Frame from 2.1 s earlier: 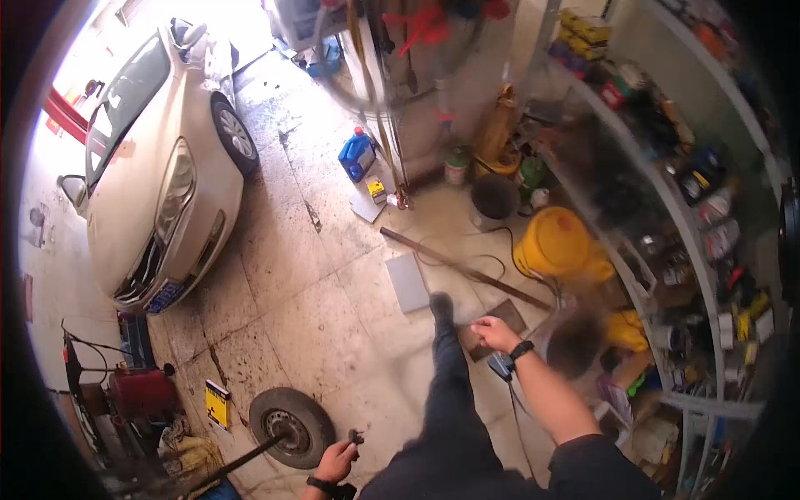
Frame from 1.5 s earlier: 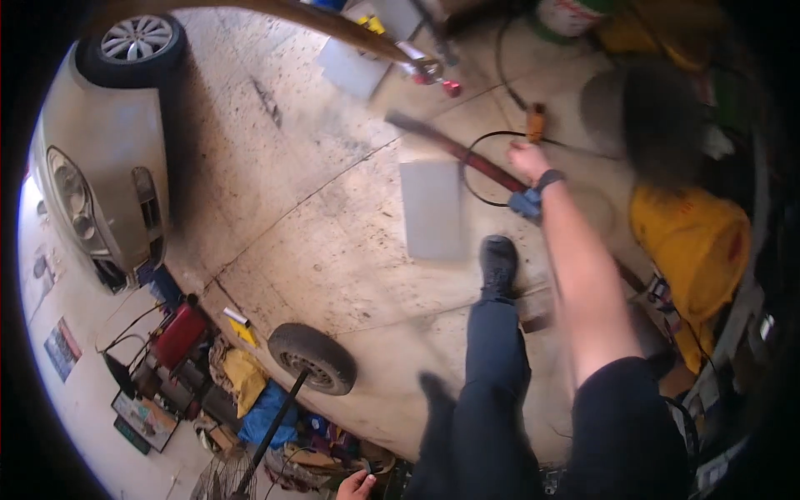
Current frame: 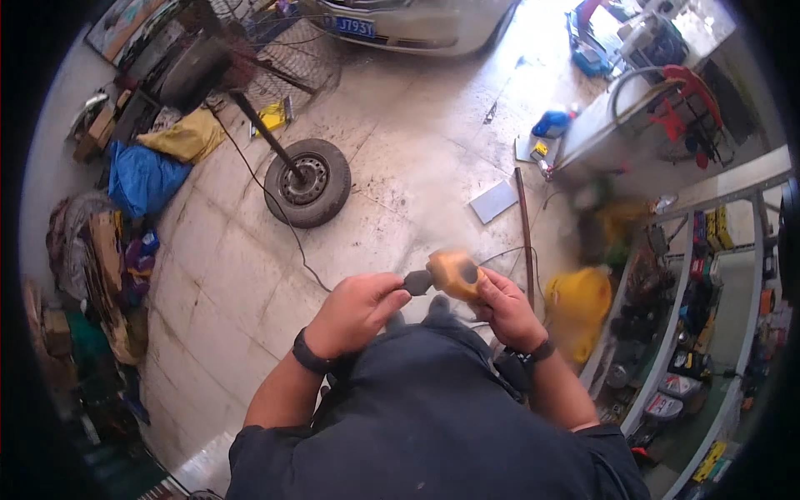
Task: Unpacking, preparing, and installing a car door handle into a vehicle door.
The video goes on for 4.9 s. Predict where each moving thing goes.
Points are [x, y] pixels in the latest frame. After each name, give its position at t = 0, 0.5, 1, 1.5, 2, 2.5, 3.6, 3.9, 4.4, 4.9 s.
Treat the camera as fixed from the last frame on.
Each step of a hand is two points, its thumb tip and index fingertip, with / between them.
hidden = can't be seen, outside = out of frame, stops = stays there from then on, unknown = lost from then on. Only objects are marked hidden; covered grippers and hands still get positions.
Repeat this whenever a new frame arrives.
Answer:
black power plug: [419, 282] [408, 267] [412, 304] [411, 313] [402, 306] [410, 316] hidden hidden [313, 267] [313, 267]
orange extension cord socket: [458, 275] [439, 279] [417, 328] [401, 339] [392, 335] [396, 345] hidden hidden [318, 267] [318, 267]
left hand: [408, 297]/[399, 297] [382, 285]/[391, 292] [375, 327]/[373, 314] [363, 336]/[359, 324] [346, 330]/[344, 318] [353, 343]/[348, 333] [352, 336]/[349, 311] [321, 315]/[321, 314] [196, 183]/[203, 186] [176, 96]/[185, 99]
right hand: [482, 280]/[459, 271] [445, 299]/[438, 273] [422, 342]/[413, 319] [405, 344]/[392, 328] [399, 333]/[388, 326] [402, 348]/[390, 339] [470, 331]/[475, 310] [525, 327]/[525, 317] [494, 290]/[491, 290] [443, 259]/[445, 259]

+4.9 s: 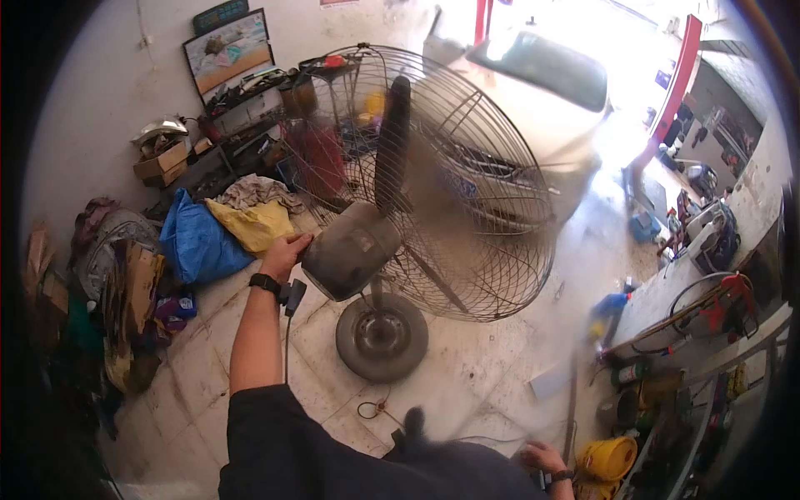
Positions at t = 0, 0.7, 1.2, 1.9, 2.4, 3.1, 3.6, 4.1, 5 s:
left hand: [303, 234]/[310, 239] [301, 239]/[296, 253] [283, 345]/[282, 351] [681, 312]/[683, 300] [703, 198]/[712, 192] [677, 141]/[682, 138] [667, 172]/[666, 180] [675, 170]/[675, 177] [661, 138]/[661, 143]
right hand: [528, 446]/[526, 442] [519, 429]/[520, 422] [532, 436]/[532, 432] [590, 450]/[582, 448] [615, 382]/[605, 382] [659, 188]/[659, 192] [680, 171]/[680, 174] [681, 161]/[682, 163] [674, 156]/[673, 155]

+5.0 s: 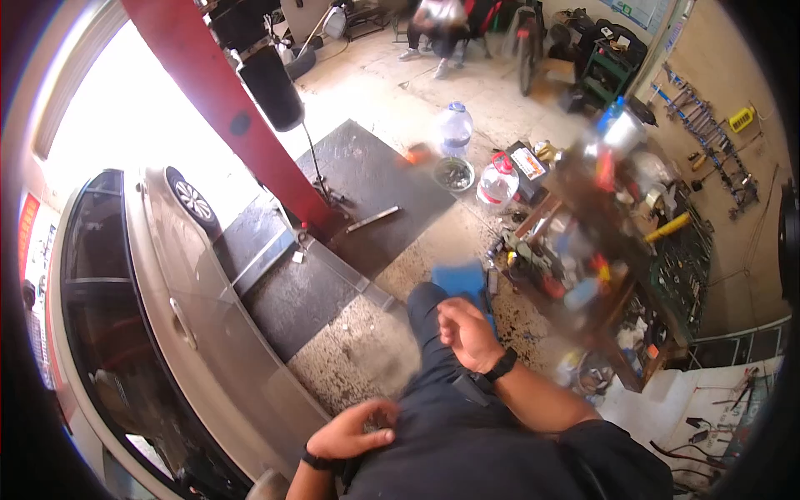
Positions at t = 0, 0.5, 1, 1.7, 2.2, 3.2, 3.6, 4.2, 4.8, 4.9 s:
left hand: [396, 434]/[400, 409] [360, 182]/[368, 187] [392, 79]/[397, 87] [425, 25]/[426, 32] [513, 22]/[515, 29] [636, 81]/[635, 85] [681, 99]/[681, 105] [690, 120]/[688, 124] [718, 147]/[717, 149] [720, 148]/[719, 151]
right hand: [446, 308]/[443, 310] [416, 143]/[415, 148] [447, 87]/[445, 90] [471, 33]/[468, 36] [537, 39]/[537, 43] [657, 98]/[657, 101] [685, 124]/[685, 126] [710, 132]/[709, 134] [729, 168]/[728, 170] [734, 172]/[734, 174]

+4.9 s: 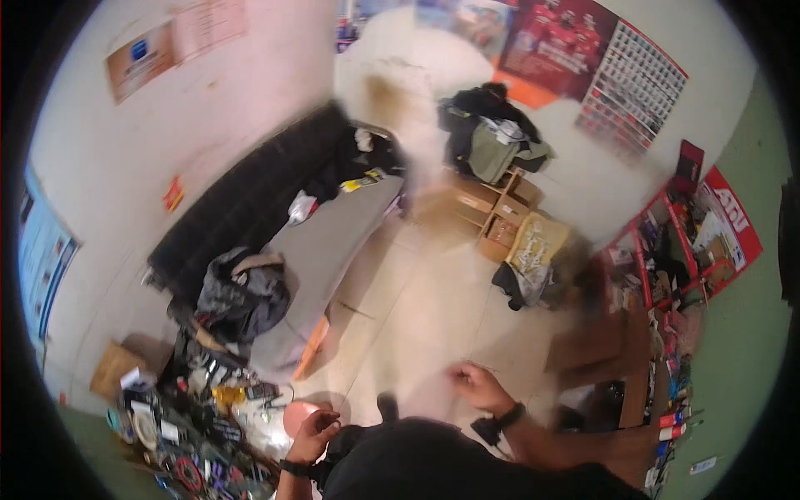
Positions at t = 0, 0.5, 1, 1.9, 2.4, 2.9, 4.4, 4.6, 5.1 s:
clear plastic bubble-wrap bag: [301, 207] [301, 207] [301, 207] [301, 207] [301, 207] [298, 229] [381, 325] [379, 350] [406, 438]
left hand: [339, 425]/[339, 417] [338, 298]/[340, 296] [325, 254]/[330, 256] [366, 310]/[363, 312] [345, 274]/[345, 284] [339, 265]/[343, 277] [420, 342]/[419, 353] [430, 366]/[424, 369] [455, 418]/[463, 435]
right hand: [449, 383]/[447, 377] [414, 264]/[412, 262] [388, 212]/[387, 217] [358, 246]/[357, 250] [321, 204]/[322, 209] [306, 222]/[307, 226] [337, 322]/[341, 317] [335, 355]/[338, 351] [374, 471]/[375, 467]

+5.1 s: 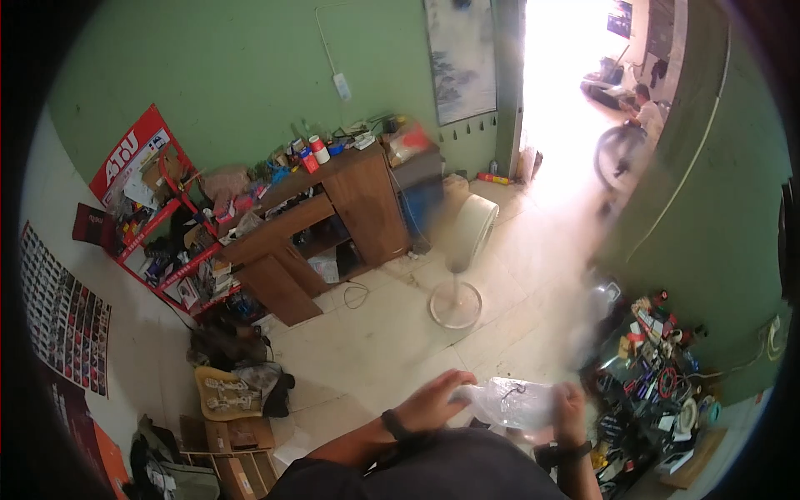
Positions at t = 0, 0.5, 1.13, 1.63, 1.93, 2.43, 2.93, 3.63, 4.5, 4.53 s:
clear plastic bubble-wrap bag: [512, 404] [504, 321] [561, 276] [631, 270] [640, 253] [602, 163] [608, 124] [605, 98] [582, 69] [581, 67]
left hand: [468, 399]/[474, 381] [477, 328]/[474, 327] [536, 275]/[528, 275] [605, 266]/[600, 264] [617, 248]/[611, 247] [584, 164]/[581, 164] [594, 126]/[593, 127] [595, 89]/[595, 89] [573, 68]/[573, 72] [572, 66]/[572, 70]
right hand: [554, 387]/[550, 388] [607, 354]/[596, 363] [524, 480]/[517, 484] [532, 476]/[519, 477] outside [624, 256]/[625, 265] [615, 138]/[625, 136] [619, 105]/[620, 107] [590, 68]/[592, 70] [590, 67]/[591, 69]

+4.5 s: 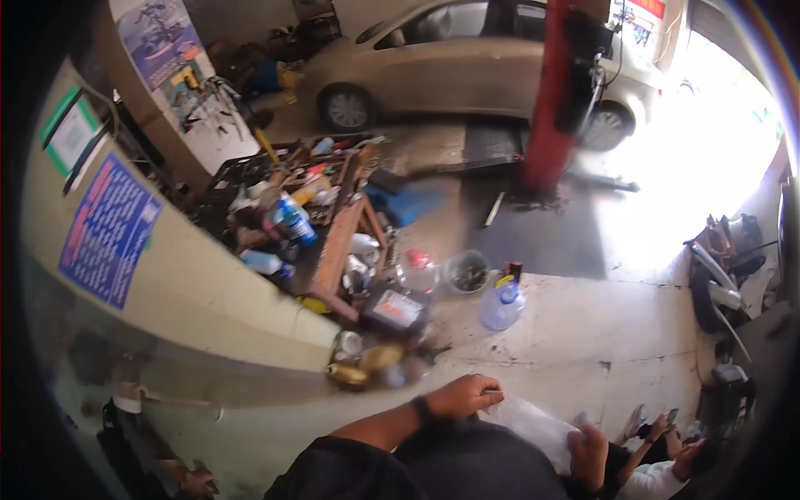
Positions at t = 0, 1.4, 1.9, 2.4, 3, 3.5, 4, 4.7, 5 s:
clear plastic bubble-wrap bag: [534, 426] [568, 169] [499, 125] [469, 93] [401, 89] [362, 93] [320, 91] [267, 142] [273, 152]
pale green door handle bracket: hidden hidden [363, 139] [363, 139] [360, 144] [333, 102] [308, 89] [275, 107] [268, 101]
left hand: [504, 399]/[500, 400] [545, 148]/[539, 154] [475, 132]/[470, 136] [385, 161]/[387, 163] [375, 162]/[374, 168] [354, 116]/[351, 121] [325, 98]/[324, 101] [295, 104]/[290, 116] [282, 96]/[279, 110]
right hand: [573, 440]/[576, 440] [585, 129]/[583, 130] [497, 82]/[497, 83] [460, 64]/[459, 64] [392, 67]/[390, 67] [347, 74]/[346, 75] [319, 75]/[318, 75] [259, 131]/[253, 135] [251, 163]/[249, 169]

